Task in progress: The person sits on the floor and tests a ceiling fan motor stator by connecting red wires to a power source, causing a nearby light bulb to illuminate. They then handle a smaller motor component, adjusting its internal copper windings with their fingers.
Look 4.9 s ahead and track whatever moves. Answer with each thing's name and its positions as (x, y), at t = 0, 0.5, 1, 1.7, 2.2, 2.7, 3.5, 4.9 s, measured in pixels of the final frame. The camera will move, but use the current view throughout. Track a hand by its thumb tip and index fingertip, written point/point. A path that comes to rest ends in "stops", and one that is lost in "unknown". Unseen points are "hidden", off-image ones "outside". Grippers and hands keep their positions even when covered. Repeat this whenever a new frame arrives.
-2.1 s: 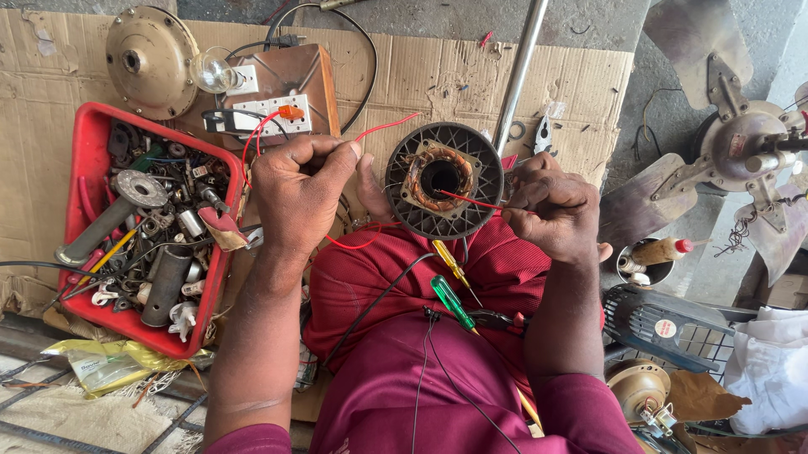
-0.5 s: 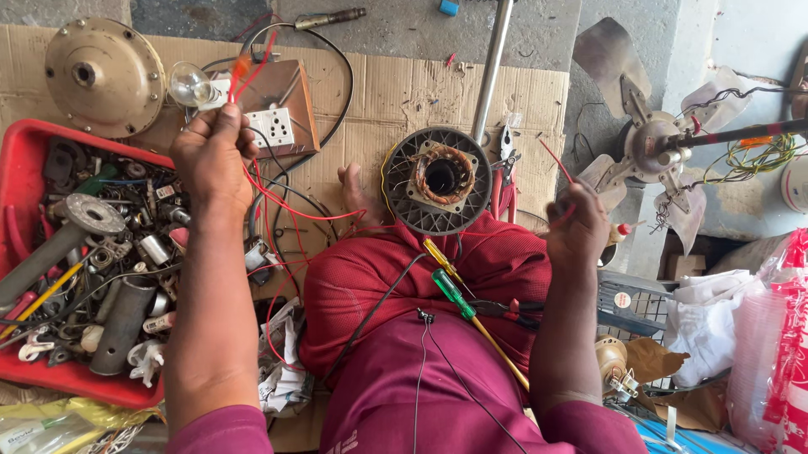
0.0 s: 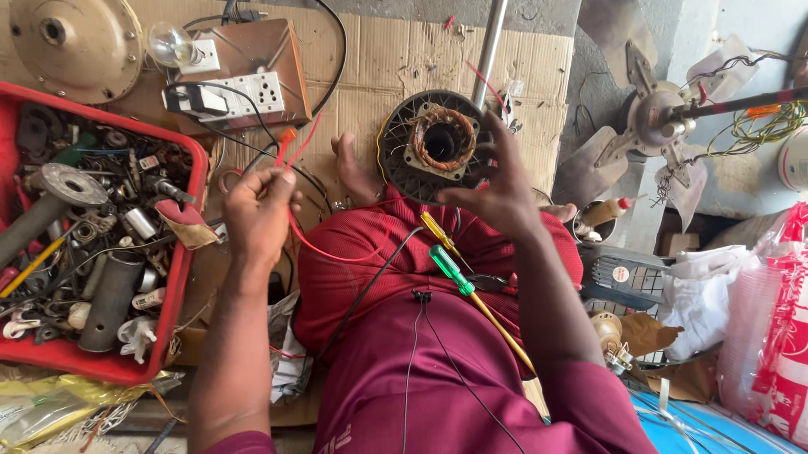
copper-wound motor stator: (441, 141) (447, 143) (396, 228) (386, 251) (382, 242) (377, 239) (368, 236) (360, 259)
red test wire with orange connector: (288, 208) (341, 160) (309, 207) stops
left hand: (290, 174)/(286, 170) (320, 189)/(324, 179) (355, 174)/(393, 171) (368, 191)/(388, 187) (365, 188)/(380, 179) (365, 192)/(372, 177) (371, 208)/(364, 181) (337, 208)/(386, 222)
right hand: (448, 199)/(490, 121) (435, 188)/(457, 113) (409, 267)/(407, 173) (414, 225)/(406, 206) (424, 231)/(420, 224) (418, 251)/(414, 241) (431, 225)/(426, 217) (385, 269)/(378, 248)

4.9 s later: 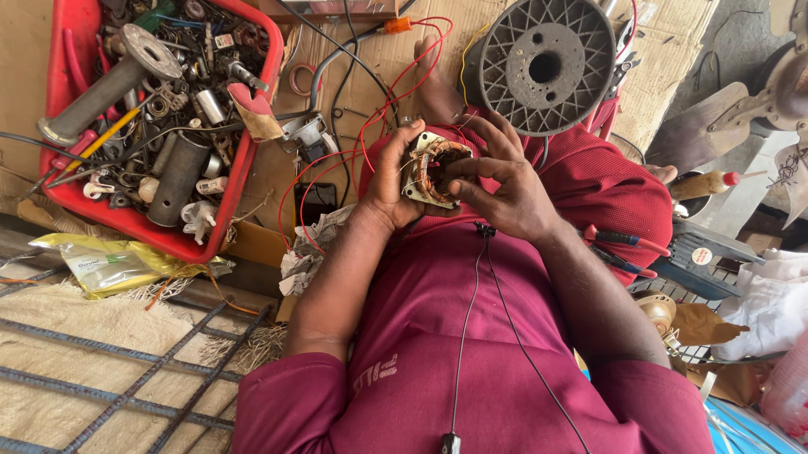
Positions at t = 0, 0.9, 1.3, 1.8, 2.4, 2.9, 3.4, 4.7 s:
copper-wound motor stator: (437, 172) (455, 150) (459, 154) (450, 179) (447, 177) (448, 174) (453, 174) (466, 191)
left hand: (410, 119)/(458, 145) (440, 83)/(486, 114) (432, 86)/(482, 101) (431, 128)/(470, 151) (423, 130)/(465, 152) (421, 129)/(466, 148) (424, 129)/(471, 148) (442, 151)/(465, 160)
right hand: (449, 194)/(446, 171) (474, 162)/(468, 153) (475, 172)/(469, 160) (464, 205)/(459, 192) (470, 183)/(464, 179) (461, 182)/(452, 166) (465, 172)/(464, 164) (479, 201)/(476, 196)

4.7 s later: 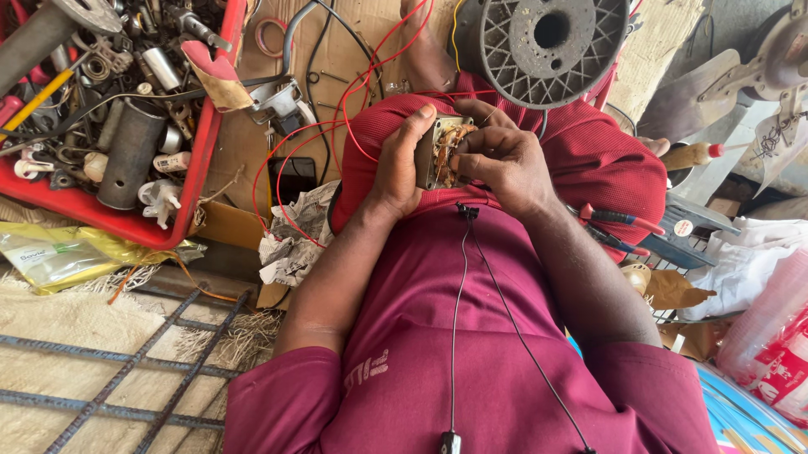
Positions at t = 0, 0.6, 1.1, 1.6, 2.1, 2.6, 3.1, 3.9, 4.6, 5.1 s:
copper-wound motor stator: (447, 153) (450, 153) (446, 153) (445, 152) (446, 152) (438, 149) (436, 148) (411, 139) (401, 134) (397, 135)
left hand: (421, 108)/(446, 118) (426, 110)/(446, 120) (423, 109)/(448, 119) (422, 107)/(449, 117) (420, 107)/(454, 117) (410, 97)/(448, 115) (407, 97)/(452, 114) (381, 83)/(435, 111) (371, 81)/(433, 103) (357, 91)/(433, 114)
right hand: (460, 164)/(457, 158) (467, 161)/(467, 153) (469, 153)/(466, 145) (469, 152)/(466, 145) (475, 152)/(476, 142) (445, 154)/(441, 130) (445, 154)/(446, 142) (423, 141)/(417, 122) (419, 123)/(405, 109) (413, 117)/(399, 96)

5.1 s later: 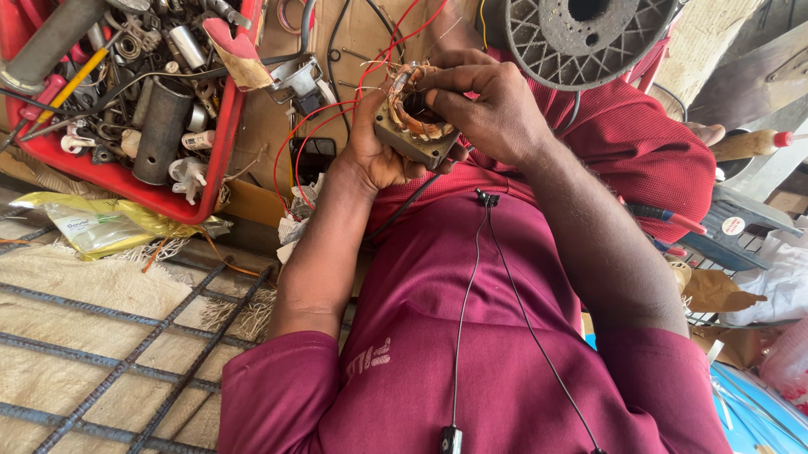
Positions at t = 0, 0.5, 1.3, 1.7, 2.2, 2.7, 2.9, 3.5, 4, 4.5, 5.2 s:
copper-wound motor stator: (418, 117) (408, 122) (399, 128) (419, 130) (445, 149) (487, 149) (509, 166) (570, 203) (554, 197) (554, 199) (549, 194)
left hand: (378, 71)/(457, 96) (369, 73)/(451, 95) (372, 81)/(437, 92) (388, 81)/(449, 105) (407, 87)/(456, 108) (447, 90)/(495, 103) (484, 109)/(526, 125) (555, 119)/(592, 162) (543, 124)/(567, 154) (546, 129)/(567, 162) (542, 126)/(562, 155)
right hand: (434, 99)/(421, 76) (422, 107)/(410, 88) (406, 120)/(399, 104) (435, 186)/(418, 111) (453, 199)/(451, 127) (474, 201)/(502, 125) (506, 231)/(542, 164) (589, 206)/(629, 178) (585, 189)/(598, 181) (587, 197)/(601, 190) (580, 186)/(590, 181)

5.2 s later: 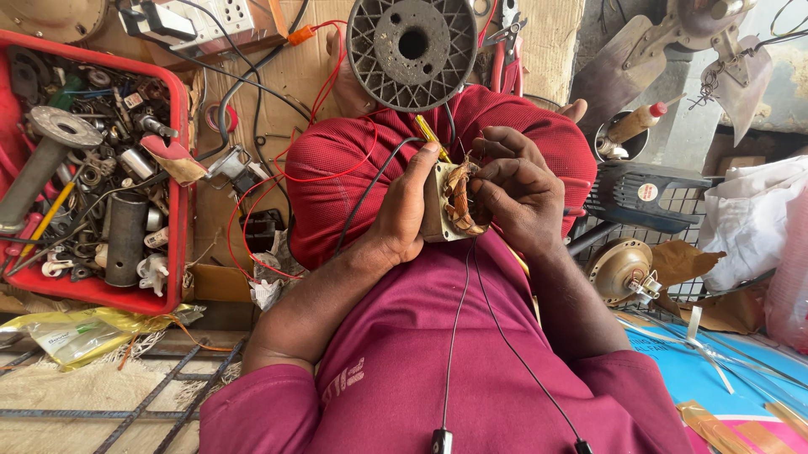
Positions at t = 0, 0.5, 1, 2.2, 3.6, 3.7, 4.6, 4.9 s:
copper-wound motor stator: (454, 201) (451, 198) (449, 201) (412, 196) (424, 199) (423, 200) (421, 213) (422, 217)
left hand: (429, 146)/(459, 166) (424, 144)/(459, 160) (425, 149)/(458, 164) (389, 149)/(434, 161) (404, 151)/(449, 166) (403, 155)/(450, 171) (415, 202)/(429, 172) (414, 210)/(430, 176)
right hand: (475, 187)/(479, 179) (476, 183)/(482, 177) (471, 198)/(473, 190) (491, 154)/(461, 131) (443, 204)/(418, 178) (442, 215)/(419, 183) (506, 199)/(498, 177) (458, 222)/(448, 206)

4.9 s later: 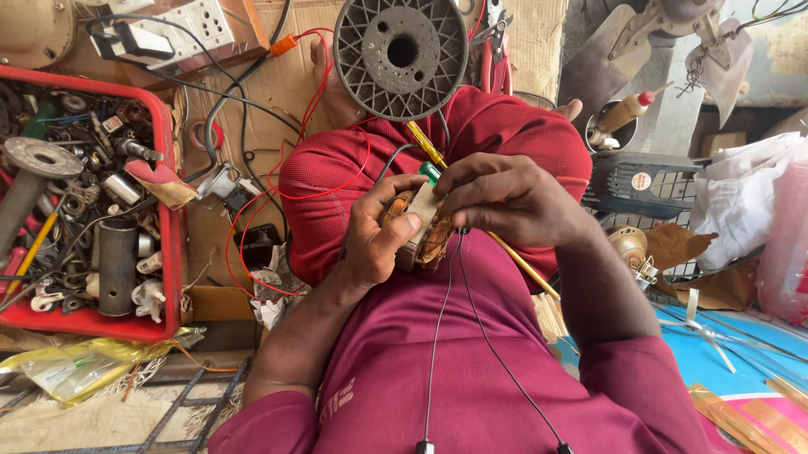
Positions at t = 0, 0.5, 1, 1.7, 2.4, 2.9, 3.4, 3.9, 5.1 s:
copper-wound motor stator: (420, 226) (422, 226) (425, 223) (419, 221) (419, 226) (421, 229) (418, 225) (408, 219) (386, 201)
left hand: (412, 218)/(425, 182) (418, 213)/(431, 185) (422, 206)/(436, 182) (393, 188)/(422, 175) (393, 208)/(420, 183) (400, 208)/(425, 185) (392, 197)/(424, 183) (379, 179)/(423, 180) (347, 174)/(393, 167)
right hand: (457, 229)/(447, 213) (460, 233)/(445, 220) (464, 226)/(454, 220) (442, 187)/(428, 166) (456, 200)/(451, 193) (447, 209)/(441, 200) (533, 69)/(527, 67) (446, 207)/(431, 189) (520, 96)/(512, 90)

